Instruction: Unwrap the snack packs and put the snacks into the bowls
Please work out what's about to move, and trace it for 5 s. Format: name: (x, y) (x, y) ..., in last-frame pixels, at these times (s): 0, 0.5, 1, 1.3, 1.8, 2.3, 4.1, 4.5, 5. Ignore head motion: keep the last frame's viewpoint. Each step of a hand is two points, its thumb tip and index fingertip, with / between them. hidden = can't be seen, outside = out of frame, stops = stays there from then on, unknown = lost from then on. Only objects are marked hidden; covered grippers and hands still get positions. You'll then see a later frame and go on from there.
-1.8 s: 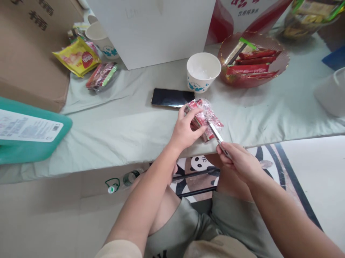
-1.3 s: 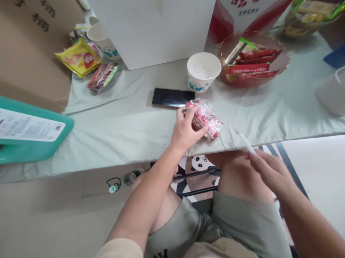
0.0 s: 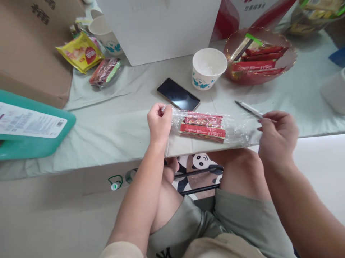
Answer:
bunch of red snack sticks: (202, 126) (202, 125) (201, 126) (199, 125) (197, 126) (206, 118) hidden (262, 57) (262, 57)
clear plastic wrap: (208, 126) (197, 126) (205, 129) (205, 134) (199, 132) (188, 118) (187, 125) (189, 119) (190, 115)
left hand: (170, 106)/(167, 111) (172, 107)/(173, 111) (169, 104)/(169, 109) (175, 105)/(170, 112) (177, 122)/(172, 127) (177, 113)/(174, 114) (161, 117)/(177, 101) (159, 117)/(176, 101) (157, 118)/(176, 100)
right hand: (260, 121)/(261, 118) (219, 127)/(216, 122) unknown

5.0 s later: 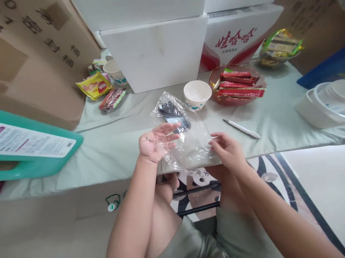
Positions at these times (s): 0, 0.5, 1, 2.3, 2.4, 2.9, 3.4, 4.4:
clear plastic wrap: (183, 134) (194, 166) (194, 151) (190, 149) (187, 148) (179, 160) (185, 160) (193, 158)
left hand: (154, 139)/(170, 123) (158, 139)/(169, 127) (155, 139)/(161, 127) (158, 130)/(153, 137) (154, 128)/(149, 138) (148, 129)/(144, 139) (150, 136)/(148, 129) (177, 194)/(182, 195)
right hand: (209, 141)/(209, 135) (227, 180)/(225, 172) (200, 171)/(195, 170) (219, 136)/(230, 120) (221, 132)/(226, 121) (208, 140)/(205, 135) (215, 180)/(221, 154) (234, 181)/(236, 167)

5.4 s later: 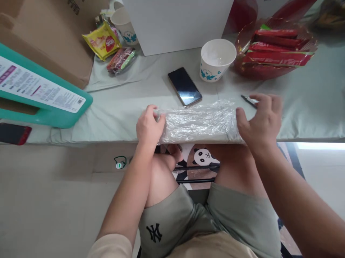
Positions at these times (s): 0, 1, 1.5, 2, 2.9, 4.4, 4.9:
clear plastic wrap: (198, 124) (230, 154) (230, 137) (221, 128) (226, 147) (222, 112) hidden
left hand: (162, 115)/(159, 110) (202, 171)/(216, 146) (218, 142)/(213, 147) (202, 133)/(193, 145) (212, 143)/(207, 135) (220, 118)/(225, 103) (187, 93)/(184, 94)
right hand: (237, 110)/(244, 97) (240, 154)/(241, 156) (245, 144)/(243, 148) (242, 140)/(245, 135) (236, 154)/(234, 157) (226, 113)/(227, 106) (215, 41)/(221, 46)

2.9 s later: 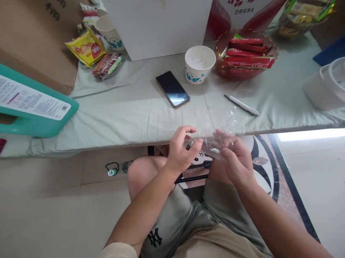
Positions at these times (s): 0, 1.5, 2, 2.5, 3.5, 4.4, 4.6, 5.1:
clear plastic wrap: (213, 142) (208, 111) hidden hidden hidden hidden hidden hidden
bunch of red and green snack sticks: (108, 65) (108, 65) (108, 65) (108, 65) (183, 104) (189, 118) (189, 119) (187, 123)
clear plastic wrap: (108, 65) (108, 65) (108, 65) (108, 65) (185, 101) (189, 118) (189, 119) (188, 124)
left hand: (201, 139)/(195, 132) (206, 116)/(210, 103) (175, 95)/(172, 96) (157, 90)/(154, 93) (126, 97)/(125, 100) (187, 100)/(187, 96) (186, 100)/(188, 97) (187, 107)/(191, 104)
right hand: (222, 147)/(221, 150) (211, 111)/(212, 106) (197, 49)/(203, 53) (164, 43)/(181, 52) (182, 83)/(177, 87) (197, 127)/(196, 128) (198, 123)/(197, 126) (194, 126)/(194, 128)

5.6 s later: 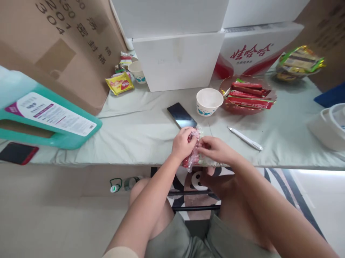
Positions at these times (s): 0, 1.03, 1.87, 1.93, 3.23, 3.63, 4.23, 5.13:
silver utility knife: (245, 138) (245, 138) (245, 138) (245, 138) (245, 138) (230, 129) (209, 140) (228, 126)
bunch of red and green snack sticks: (194, 150) (198, 143) (187, 132) (188, 133) (199, 135) (194, 130) (196, 129) (192, 133)
clear plastic wrap: (194, 150) (198, 144) (186, 136) (186, 137) (199, 135) (195, 131) (196, 130) (193, 133)
left hand: (193, 135)/(196, 132) (198, 128)/(194, 118) (181, 118)/(181, 118) (182, 119)/(183, 119) (200, 138)/(201, 132) (196, 132)/(195, 132) (199, 133)/(198, 135) (192, 132)/(192, 133)
right hand: (197, 148)/(202, 151) (199, 128)/(199, 129) (189, 152)/(186, 136) (188, 151)/(185, 140) (229, 128)/(231, 120) (224, 128)/(225, 127) (201, 131)/(208, 136) (225, 127)/(224, 122)

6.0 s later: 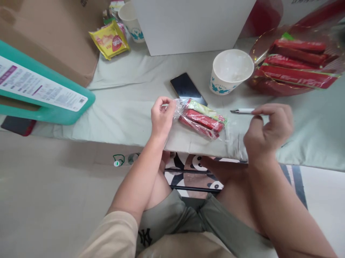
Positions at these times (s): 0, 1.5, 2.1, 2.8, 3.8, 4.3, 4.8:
bunch of red and green snack sticks: (203, 119) (199, 117) (209, 112) (222, 120) (306, 103) (295, 49) (292, 42)
clear plastic wrap: (204, 123) (197, 110) (201, 125) (193, 127) (189, 123) (189, 112) (190, 114)
left hand: (174, 101)/(172, 106) (177, 105)/(171, 120) (181, 92)/(176, 110) (184, 94)/(185, 112) (152, 90)/(156, 111) (151, 85)/(159, 110) (150, 86)/(158, 111)
right hand: (255, 119)/(246, 117) (198, 131)/(202, 102) (211, 122)/(214, 108) (210, 117)/(216, 106) (293, 97)/(304, 93) (274, 63)/(294, 38) (288, 45)/(303, 22)

